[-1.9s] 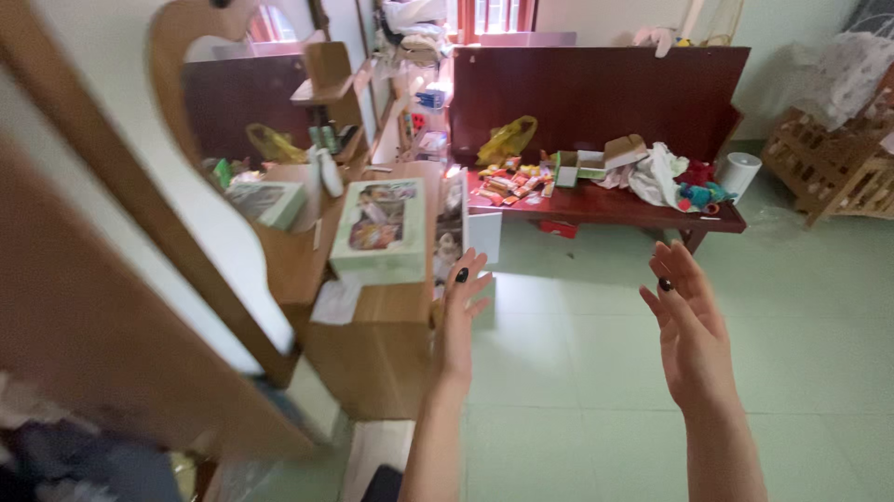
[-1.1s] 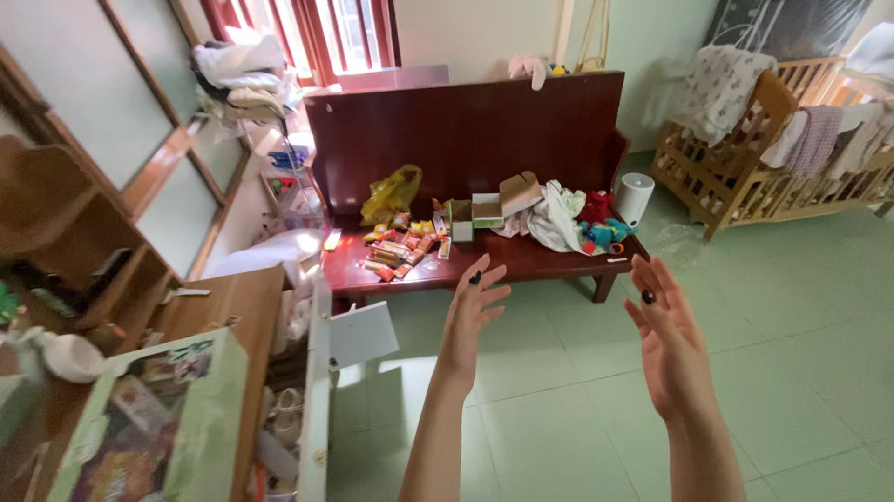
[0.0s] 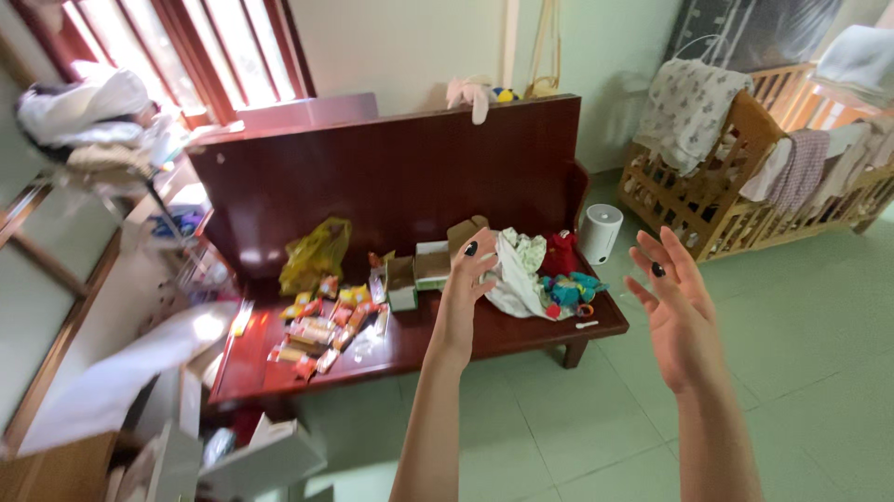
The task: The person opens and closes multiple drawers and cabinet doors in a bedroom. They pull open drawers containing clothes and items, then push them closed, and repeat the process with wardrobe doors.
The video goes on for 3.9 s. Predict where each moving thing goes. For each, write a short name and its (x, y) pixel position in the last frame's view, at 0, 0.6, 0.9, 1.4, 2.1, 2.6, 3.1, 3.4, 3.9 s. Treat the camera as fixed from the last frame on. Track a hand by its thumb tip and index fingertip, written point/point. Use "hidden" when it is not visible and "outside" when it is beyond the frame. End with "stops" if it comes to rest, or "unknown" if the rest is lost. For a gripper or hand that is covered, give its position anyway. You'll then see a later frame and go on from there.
left hand: (471, 250)/(485, 234) (583, 178)/(598, 180) (669, 136)/(681, 139) (740, 111)/(750, 118) (839, 64)/(848, 73) outside outside outside outside
right hand: (657, 270)/(665, 229) (730, 206)/(739, 191) (810, 162)/(816, 143) (874, 135)/(881, 121) outside outside outside outside outside

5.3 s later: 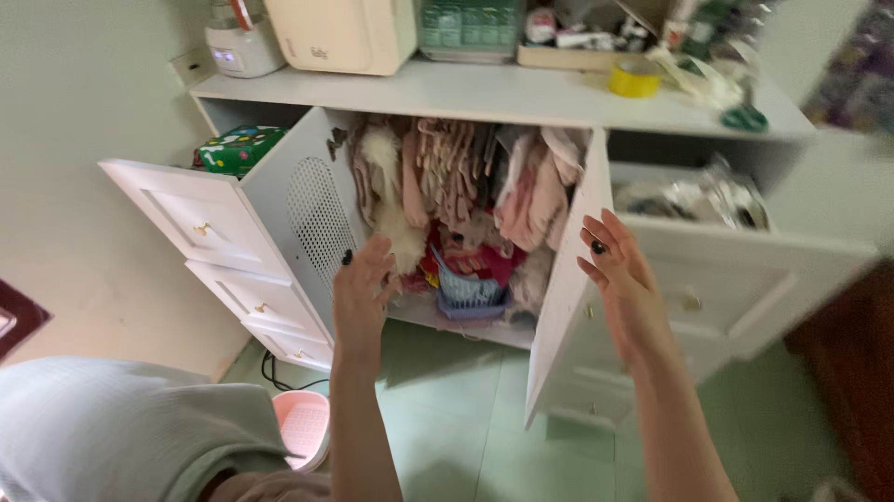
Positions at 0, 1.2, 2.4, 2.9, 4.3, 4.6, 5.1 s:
white drawer with gold knob (holding green box): (198, 216) (198, 216) (206, 216) (197, 212) (245, 173) (254, 170) (264, 160)
left hand: (348, 259)/(380, 239) (104, 237)/(128, 228) (198, 149)/(178, 136) (194, 190)/(181, 137) (258, 152)/(229, 96) (267, 149)/(240, 94) (278, 139)/(258, 90)
right hand: (599, 251)/(605, 211) (282, 153)/(284, 139) (204, 166)/(204, 147) (212, 190)/(199, 169) (268, 155)/(260, 89) (280, 149)/(288, 90) (284, 137)/(297, 95)

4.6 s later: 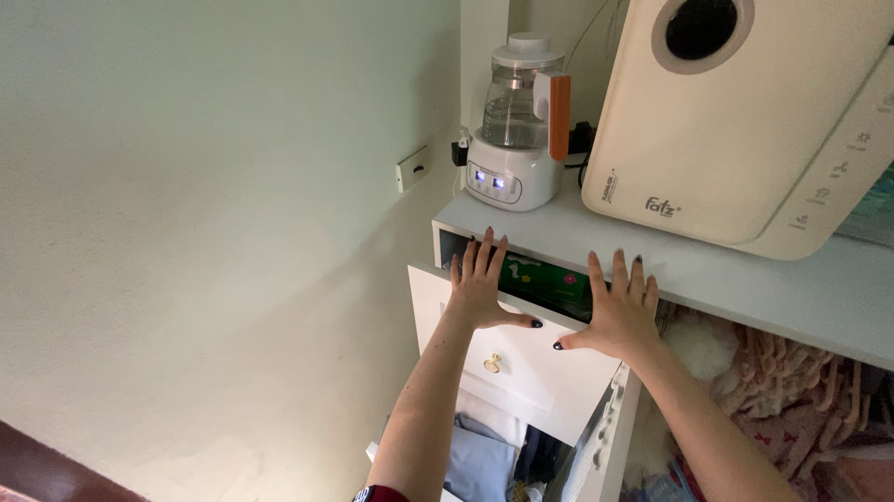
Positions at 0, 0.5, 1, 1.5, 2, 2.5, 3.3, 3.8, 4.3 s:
white drawer with gold knob (holding green box): (500, 357) (512, 339) (510, 329) (511, 325) (516, 314) (514, 317) (516, 305) stops
left hand: (530, 331)/(503, 241) (542, 312)/(522, 233) (509, 361)/(470, 333) (505, 436)/(500, 421) (499, 438)/(492, 439) (517, 430)/(502, 377) (513, 415)/(509, 383) (510, 423)/(510, 384) (505, 416)/(502, 365)
right hand: (562, 347)/(592, 256) (571, 327)/(604, 265) (570, 320)/(604, 265) (572, 320)/(602, 265) (572, 304)/(595, 268) (572, 308)/(597, 272) (578, 295)/(595, 266) stops

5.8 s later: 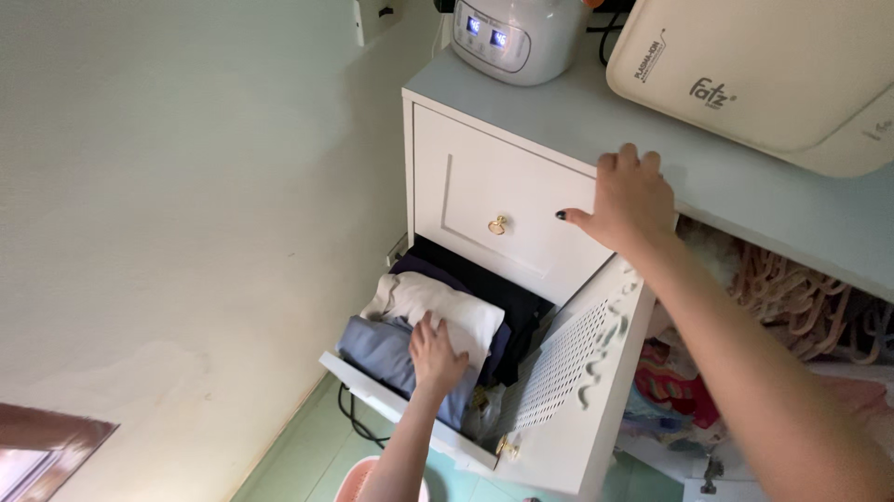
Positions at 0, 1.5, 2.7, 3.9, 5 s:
white drawer with gold knob (holding folded clothes): (398, 416) (407, 421) (435, 380) (426, 378) (426, 378)
white perforated cabinet door with lettering: (576, 370) (568, 375) (588, 354) (570, 382) (672, 391)
left hand: (464, 358)/(443, 320) (453, 427)/(414, 342) (460, 386)/(446, 314) (603, 379)/(613, 318) (823, 397)/outside
right hand: (571, 222)/(612, 176) (558, 324)/(561, 287) (417, 299)/(426, 274) (602, 339)/(610, 306) (852, 392)/(869, 370)

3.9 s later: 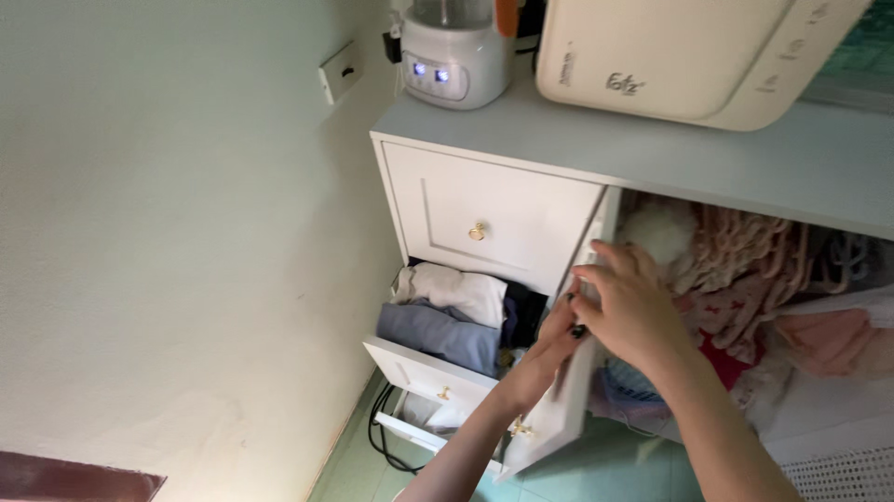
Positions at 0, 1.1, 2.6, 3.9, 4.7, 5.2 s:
white perforated cabinet door with lettering: (566, 356) (659, 347) (661, 316) (628, 317) (625, 321) (632, 324)
white perforated cabinet door: (838, 453) (838, 453) (838, 453) outside outside outside
left hand: (576, 332)/(578, 282) (783, 319)/(815, 211) (765, 234)/(781, 196) (741, 236)/(746, 195) (745, 242)/(751, 196) (749, 248)/(751, 199)
right hand: (573, 302)/(575, 273) (806, 308)/(816, 286) outside outside outside outside

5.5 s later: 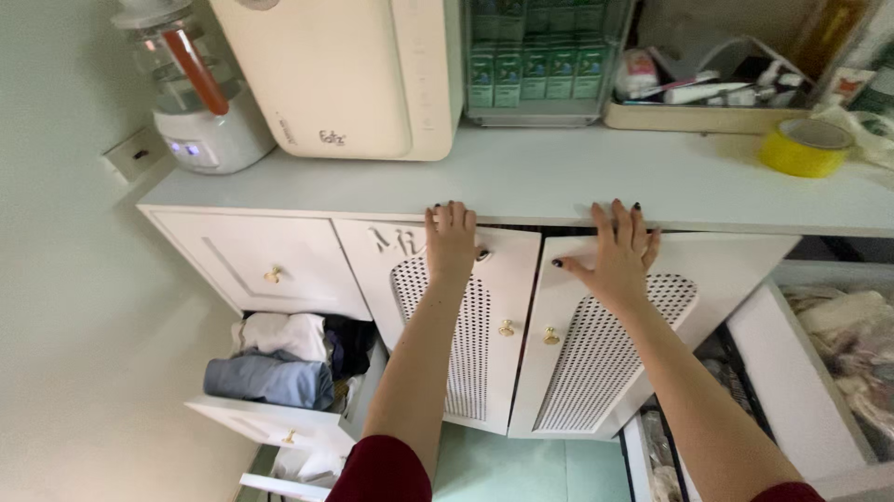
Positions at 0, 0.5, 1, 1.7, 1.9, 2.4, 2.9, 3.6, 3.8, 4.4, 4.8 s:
white drawer with gold knob (holding folded clothes): (282, 430) (282, 430) (282, 430) (282, 430) (282, 430) (282, 430) (282, 430) (297, 410) (297, 404) (290, 390) (297, 376)
white perforated cabinet door with lettering: (450, 332) (456, 322) (458, 325) (470, 314) stops
white perforated cabinet door: (622, 342) (608, 333) (593, 330) (616, 369) (616, 369) (616, 369) hidden hidden hidden hidden hidden
left hand: (479, 249)/(461, 210) (483, 246)/(465, 211) (480, 263)/(464, 210) (284, 391)/(266, 361) (291, 396)/(276, 362) (299, 393)/(286, 327) (294, 386)/(301, 322) (309, 373)/(282, 327) (307, 364)/(285, 324) (283, 348)/(264, 333) (283, 337)/(238, 338)
right hand: (562, 264)/(596, 210) (563, 245)/(604, 216) (541, 260)/(566, 217) (320, 382)/(302, 351) (318, 371)/(304, 338) (316, 361)/(310, 325) (314, 355)/(314, 325) (330, 349)/(338, 316) (323, 356)/(335, 322) (308, 394)/(307, 346) (311, 373)/(303, 344)

